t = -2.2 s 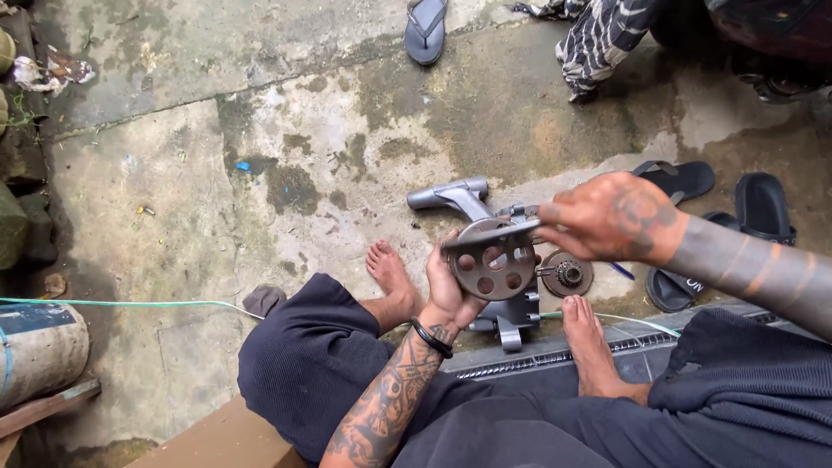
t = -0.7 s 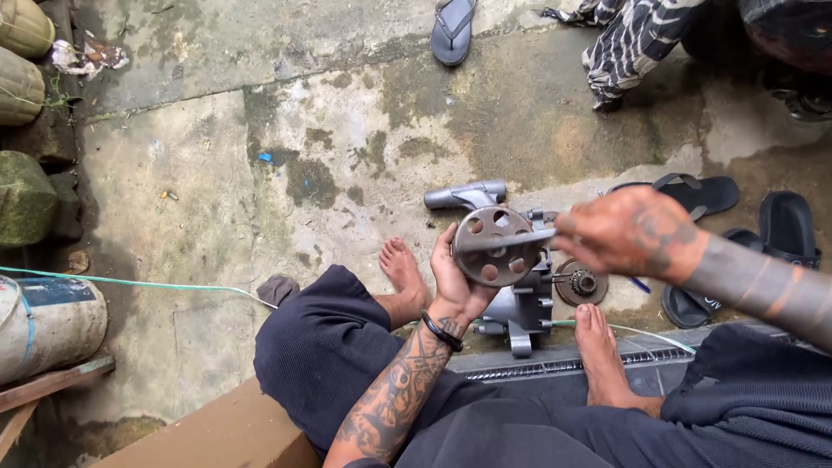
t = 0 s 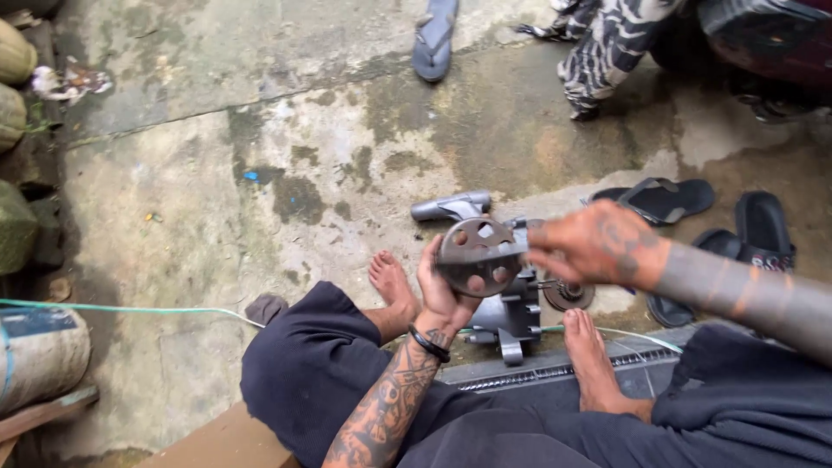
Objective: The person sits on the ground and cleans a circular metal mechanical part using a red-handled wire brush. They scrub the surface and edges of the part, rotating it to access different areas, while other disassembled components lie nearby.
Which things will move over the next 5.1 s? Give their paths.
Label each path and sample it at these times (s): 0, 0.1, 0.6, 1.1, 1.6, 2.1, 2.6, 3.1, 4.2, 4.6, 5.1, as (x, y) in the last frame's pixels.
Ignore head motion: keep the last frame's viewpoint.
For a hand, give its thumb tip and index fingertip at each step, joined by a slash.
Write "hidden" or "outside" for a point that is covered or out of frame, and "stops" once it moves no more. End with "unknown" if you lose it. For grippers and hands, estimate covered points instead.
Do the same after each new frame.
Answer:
round metal clutch bell with holes: (480, 257) (480, 255) (489, 263) (494, 269) (487, 263) (476, 257) (478, 259) (481, 263) (498, 272) (490, 262) (479, 256)
red-handled wire brush: (504, 252) (523, 215) (517, 222) (501, 274) (503, 281) (498, 269) (502, 268) (497, 249) (496, 258) (514, 218) (522, 223)
left hand: (438, 224)/(465, 224) (441, 220)/(469, 223) (454, 222)/(480, 230) (463, 226)/(486, 239) (456, 230)/(482, 238) (441, 234)/(474, 232) (446, 229)/(472, 232) (446, 223)/(473, 231) (465, 224)/(486, 244) (455, 218)/(475, 236) (437, 224)/(467, 228)
right hand: (528, 254)/(522, 245) (544, 234)/(549, 222) (542, 231)/(544, 223) (532, 263)/(544, 253) (534, 268)/(546, 254) (534, 252)/(539, 240) (541, 256)/(546, 244) (526, 245)/(531, 238) (527, 248)/(537, 234) (539, 234)/(550, 222) (547, 239)/(558, 228)

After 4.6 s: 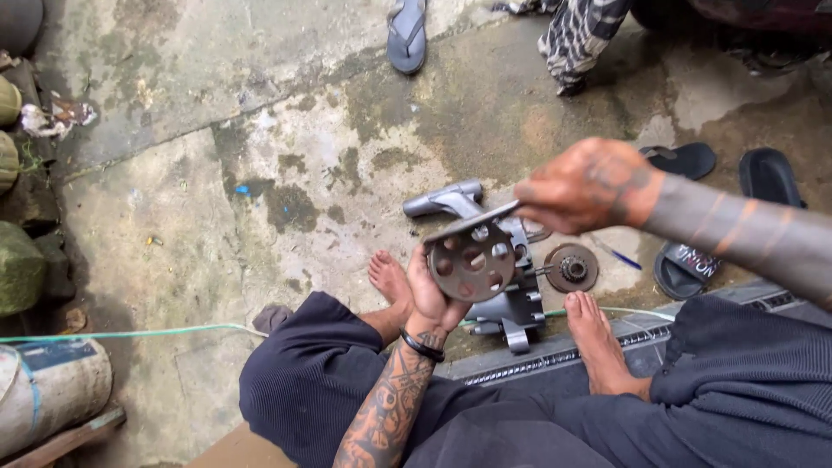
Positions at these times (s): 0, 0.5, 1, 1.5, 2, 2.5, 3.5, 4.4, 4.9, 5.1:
round metal clutch bell with holes: (472, 261) (463, 255) (462, 252) (474, 267) (484, 269) (481, 267) (475, 258) (433, 266) (505, 304) (474, 269)
red-handled wire brush: (494, 213) (504, 217) (499, 205) (489, 250) (483, 265) (479, 289) (492, 236) (779, 168) (540, 287) (523, 301)
left hand: (432, 221)/(455, 237) (417, 227)/(448, 228) (419, 225)/(448, 228) (433, 224)/(461, 231) (448, 222)/(475, 233) (440, 228)/(482, 226) (438, 230)/(464, 234) (389, 261)/(425, 231) (464, 276)/(493, 263) (442, 261)/(463, 233)
right hand: (521, 227)/(532, 213) (530, 231)/(541, 218) (527, 224)/(528, 204) (516, 247)/(526, 232) (512, 256)/(521, 241) (506, 263)/(514, 247) (529, 237)/(518, 236) (793, 243)/(782, 196) (554, 326)/(551, 283) (545, 339)/(535, 301)

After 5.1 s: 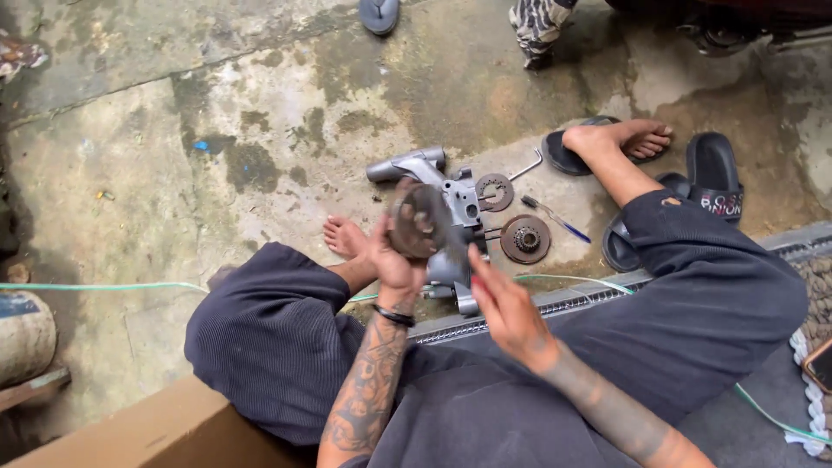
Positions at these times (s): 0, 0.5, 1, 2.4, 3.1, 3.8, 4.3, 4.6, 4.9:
round metal clutch bell with holes: (416, 221) (389, 215) (435, 246) (426, 241) (407, 237) (398, 238) (415, 233) (416, 238) (419, 240)
red-handled wire brush: (460, 252) (427, 276) (453, 225) (460, 224) (444, 234) (437, 272) (459, 226) stops
left hand: (384, 210)/(407, 186) (360, 215)/(381, 189) (408, 232)/(428, 211) (395, 236)/(407, 194) (382, 239)/(391, 202) (386, 237)/(395, 199) (391, 233)/(400, 195) stops
right hand: (479, 289)/(471, 252) (452, 307)/(446, 270) (467, 274)/(466, 238) (469, 276)/(469, 232) (460, 282)/(460, 238) (456, 310)/(454, 266) (462, 280)/(470, 237) (459, 272)/(470, 229) (459, 279)/(466, 236)

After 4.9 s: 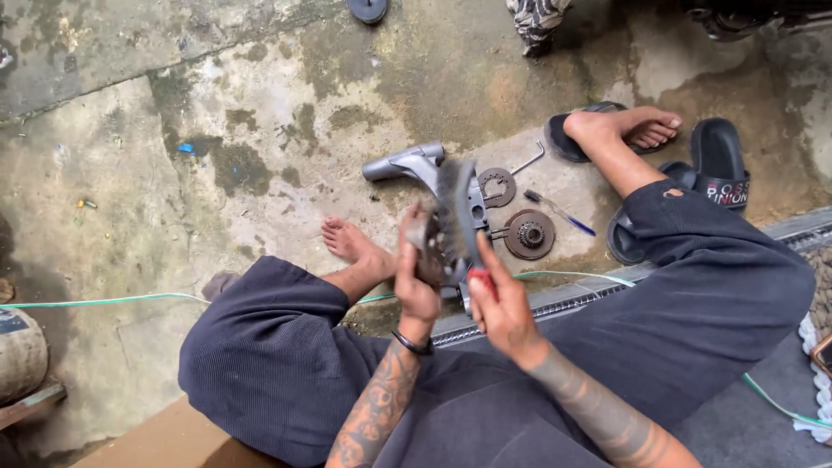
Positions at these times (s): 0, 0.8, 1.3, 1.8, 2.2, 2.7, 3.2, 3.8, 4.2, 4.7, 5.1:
round metal clutch bell with holes: (429, 247) (410, 239) (433, 251) (447, 256) (415, 240) (428, 247) (407, 248) (434, 240) (416, 241) (391, 230) (434, 248)
red-handled wire brush: (465, 234) (451, 266) (470, 237) (479, 235) (461, 251) (473, 227) (459, 265) (471, 232) (461, 256) (446, 264) (475, 212)
left hand: (405, 243)/(410, 202) (396, 243)/(399, 197) (414, 248)/(417, 205) (422, 251)/(428, 213) (396, 244)/(395, 197) (402, 259)/(400, 201) (389, 257)/(389, 203) (410, 241)/(417, 197) (392, 245)/(391, 195) (384, 245)/(381, 192) (408, 257)/(406, 197)
right hand: (472, 286)/(478, 240) (468, 310)/(469, 264) (477, 285)/(482, 238) (479, 292)/(488, 246) (468, 303)/(477, 254) (474, 290)/(477, 242) (469, 312)/(474, 263) (475, 294)/(484, 242) (475, 304)/(474, 257) (468, 302)/(466, 253) (478, 276)/(482, 229)

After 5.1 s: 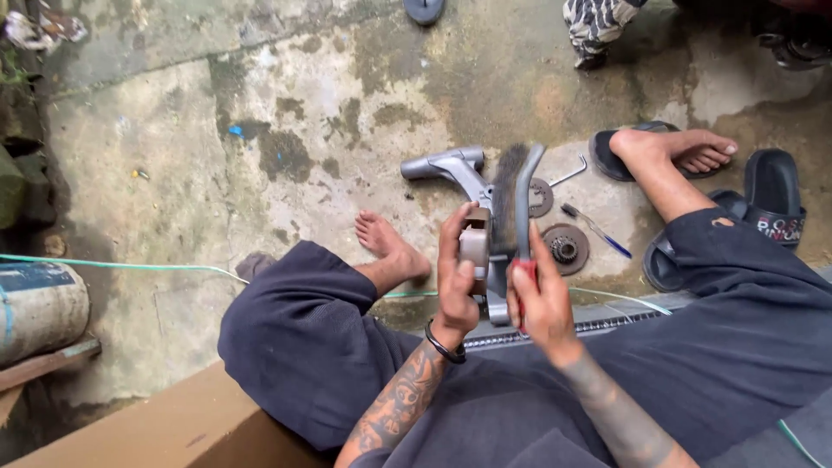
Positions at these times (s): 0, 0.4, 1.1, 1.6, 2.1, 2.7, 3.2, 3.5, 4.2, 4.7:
round metal clutch bell with holes: (477, 252) (446, 240) (481, 256) (481, 250) (475, 244) (454, 229) (452, 238) (465, 246) (426, 222) (434, 229)
red-handled wire brush: (519, 222) (494, 270) (524, 231) (523, 234) (514, 237) (495, 267) (501, 252) (557, 178) (490, 286) (491, 280)
left hand: (452, 259)/(453, 201) (440, 258)/(442, 203) (459, 258)/(467, 210) (458, 250)/(459, 205) (456, 241)/(453, 197) (447, 230)/(447, 187) (440, 244)/(443, 193) (441, 248)/(454, 198) (387, 228)/(401, 200) (400, 229)/(412, 189)
right hand: (516, 285)/(524, 239) (508, 311)/(518, 262) (516, 296)/(529, 245) (518, 301)/(527, 251) (512, 302)/(519, 254) (506, 313)/(512, 262) (508, 302)/(518, 253) (548, 233)/(569, 187) (514, 333)/(510, 288) (512, 329)/(508, 284)

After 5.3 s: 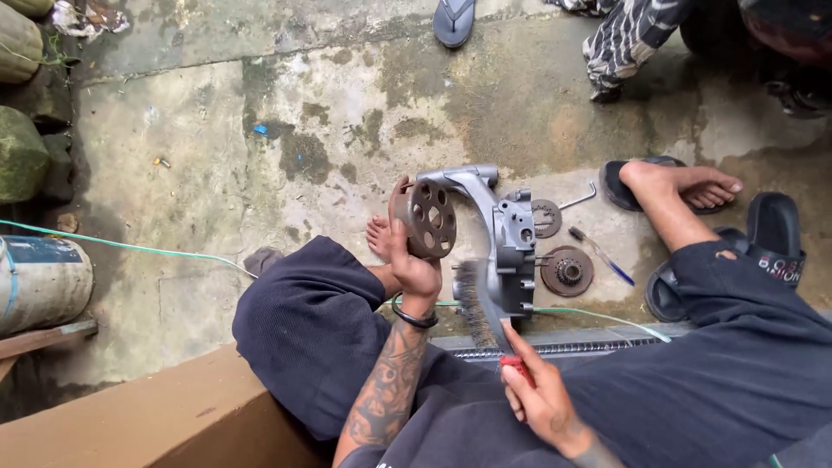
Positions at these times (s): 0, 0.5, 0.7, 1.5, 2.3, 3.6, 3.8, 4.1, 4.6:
round metal clutch bell with holes: (425, 218) (431, 232) (495, 269) (470, 198) (475, 214) (472, 217) (481, 217) (481, 218) (477, 224)
red-handled wire brush: (487, 319) (490, 323) (537, 220) (531, 182) (515, 184) (485, 228) (514, 178) (520, 180) (491, 225)
left hand: (411, 223)/(409, 192) (414, 228)/(413, 197) (469, 252)/(484, 215) (438, 161)/(468, 168) (445, 183)/(469, 187) (447, 179)/(472, 185) (451, 183)/(475, 189) (455, 188)/(477, 194) (449, 196)/(471, 201)
right hand: (511, 357)/(513, 312) (513, 360)/(513, 314) (537, 270)/(542, 226) (560, 166)/(544, 164) (508, 198)/(518, 172) (492, 219)/(498, 175) (508, 189)/(516, 149) (507, 198)/(516, 155) (488, 229)/(493, 188)

